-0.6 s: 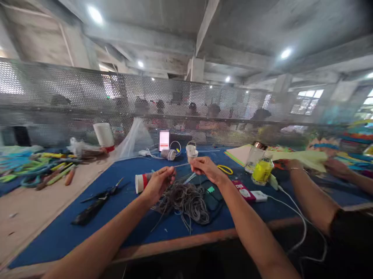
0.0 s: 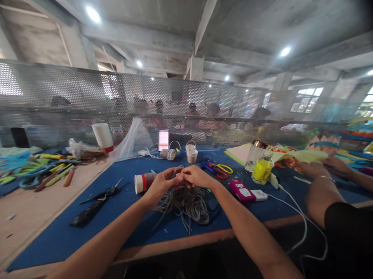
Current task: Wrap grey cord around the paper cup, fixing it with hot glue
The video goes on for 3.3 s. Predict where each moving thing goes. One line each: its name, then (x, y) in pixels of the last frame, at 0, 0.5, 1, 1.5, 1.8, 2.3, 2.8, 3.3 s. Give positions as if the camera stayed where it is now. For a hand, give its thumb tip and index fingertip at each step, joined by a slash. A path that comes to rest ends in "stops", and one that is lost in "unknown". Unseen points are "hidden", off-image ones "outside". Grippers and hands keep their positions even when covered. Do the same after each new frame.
left hand: (182, 178)/(184, 169) (174, 168)/(174, 174) (170, 165)/(173, 163) (183, 175)/(181, 183) (172, 167)/(171, 174) (182, 175)/(183, 167) (177, 171)/(176, 179) (182, 174)/(182, 180)
right hand: (176, 176)/(180, 185) (191, 160)/(193, 169) (194, 159)/(191, 167) (181, 171)/(186, 179) (200, 158)/(200, 165) (182, 174)/(182, 179) (195, 161)/(196, 167) (187, 167)/(182, 164)

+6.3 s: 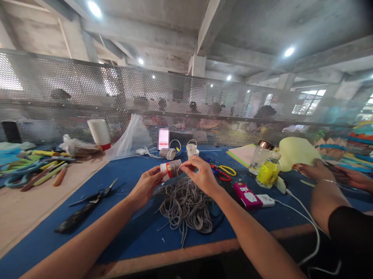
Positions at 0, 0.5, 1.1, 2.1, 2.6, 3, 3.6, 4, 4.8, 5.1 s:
red and white paper cup partly wrapped in cord: (171, 170) (174, 172) (176, 175) (176, 177) (174, 177) stops
left hand: (169, 171)/(170, 167) (171, 172)/(174, 168) (174, 176)/(176, 171) (174, 178)/(175, 175) (172, 178)/(173, 175) (173, 178)/(174, 175) (172, 177)/(174, 174) (171, 176)/(172, 173) (175, 178)/(176, 175) (176, 179)/(176, 175)
right hand: (183, 168)/(181, 167) (183, 168)/(181, 166) (182, 169)/(181, 168) (188, 163)/(185, 162) (187, 164)/(183, 164) (186, 164)/(182, 167) (189, 164)/(186, 163) (189, 162)/(185, 164) (179, 170)/(176, 171) (176, 174)/(173, 174)

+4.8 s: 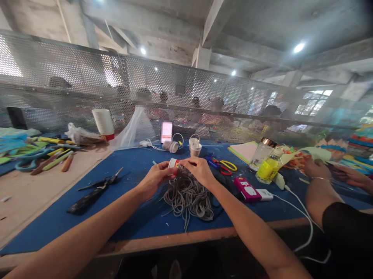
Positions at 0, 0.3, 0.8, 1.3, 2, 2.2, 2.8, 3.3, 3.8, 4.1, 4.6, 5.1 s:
right hand: (183, 161)/(179, 162) (180, 165)/(176, 165) (183, 161)/(179, 163) (183, 164)/(182, 163) (180, 167)/(177, 164) stops

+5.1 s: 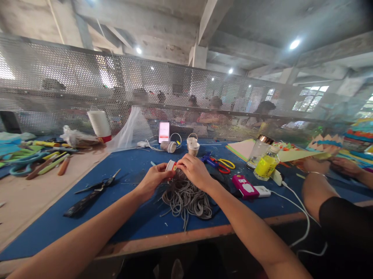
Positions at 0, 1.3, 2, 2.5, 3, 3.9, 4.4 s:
red and white paper cup partly wrapped in cord: (174, 169) (172, 165) (171, 165) (166, 162) (161, 160) (172, 166) (170, 165)
blue hot glue gun with long glue stick: (209, 160) (211, 152) (223, 142) (230, 131) (217, 137) (186, 153) (231, 124)
left hand: (176, 172)/(176, 169) (172, 167)/(171, 164) (171, 167)/(171, 164) (167, 164)/(165, 161) (163, 161)/(160, 159) (175, 169)/(173, 166) (172, 167)/(170, 164)
right hand: (178, 166)/(177, 165) (211, 157)/(215, 152) (218, 139)/(215, 144) (227, 136)/(231, 134) unknown

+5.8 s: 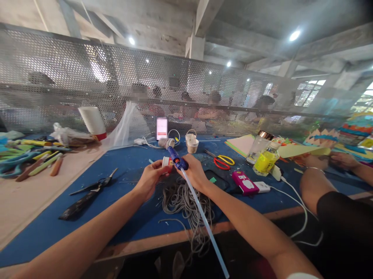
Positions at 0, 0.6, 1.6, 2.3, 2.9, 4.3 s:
red and white paper cup partly wrapped in cord: (168, 164) (163, 158) stops
left hand: (173, 166)/(172, 163) (163, 161)/(163, 157) (161, 157)/(162, 154) stops
right hand: (179, 166)/(179, 165) (176, 170)/(177, 171) (175, 172)/(178, 174) (175, 171)/(179, 175) (176, 170)/(179, 174) (176, 170)/(184, 177)

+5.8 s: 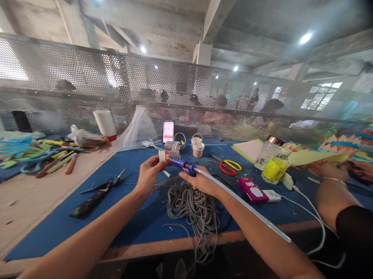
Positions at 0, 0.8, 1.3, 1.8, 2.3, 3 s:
red and white paper cup partly wrapped in cord: (168, 157) (168, 157) (169, 157) (171, 159) (182, 167) (180, 166)
blue hot glue gun with long glue stick: (185, 166) (185, 166) (186, 165) (189, 162) (194, 156) (193, 158)
left hand: (169, 161)/(169, 157) (169, 161)/(170, 157) (170, 161)/(170, 157) (170, 162)/(172, 159) (182, 172)/(183, 167) (181, 172)/(182, 165)
right hand: (181, 174)/(190, 182) (182, 174)/(191, 181) (182, 173)/(190, 179) (184, 169)/(190, 177) (188, 162)/(191, 169) (184, 166)/(185, 167)

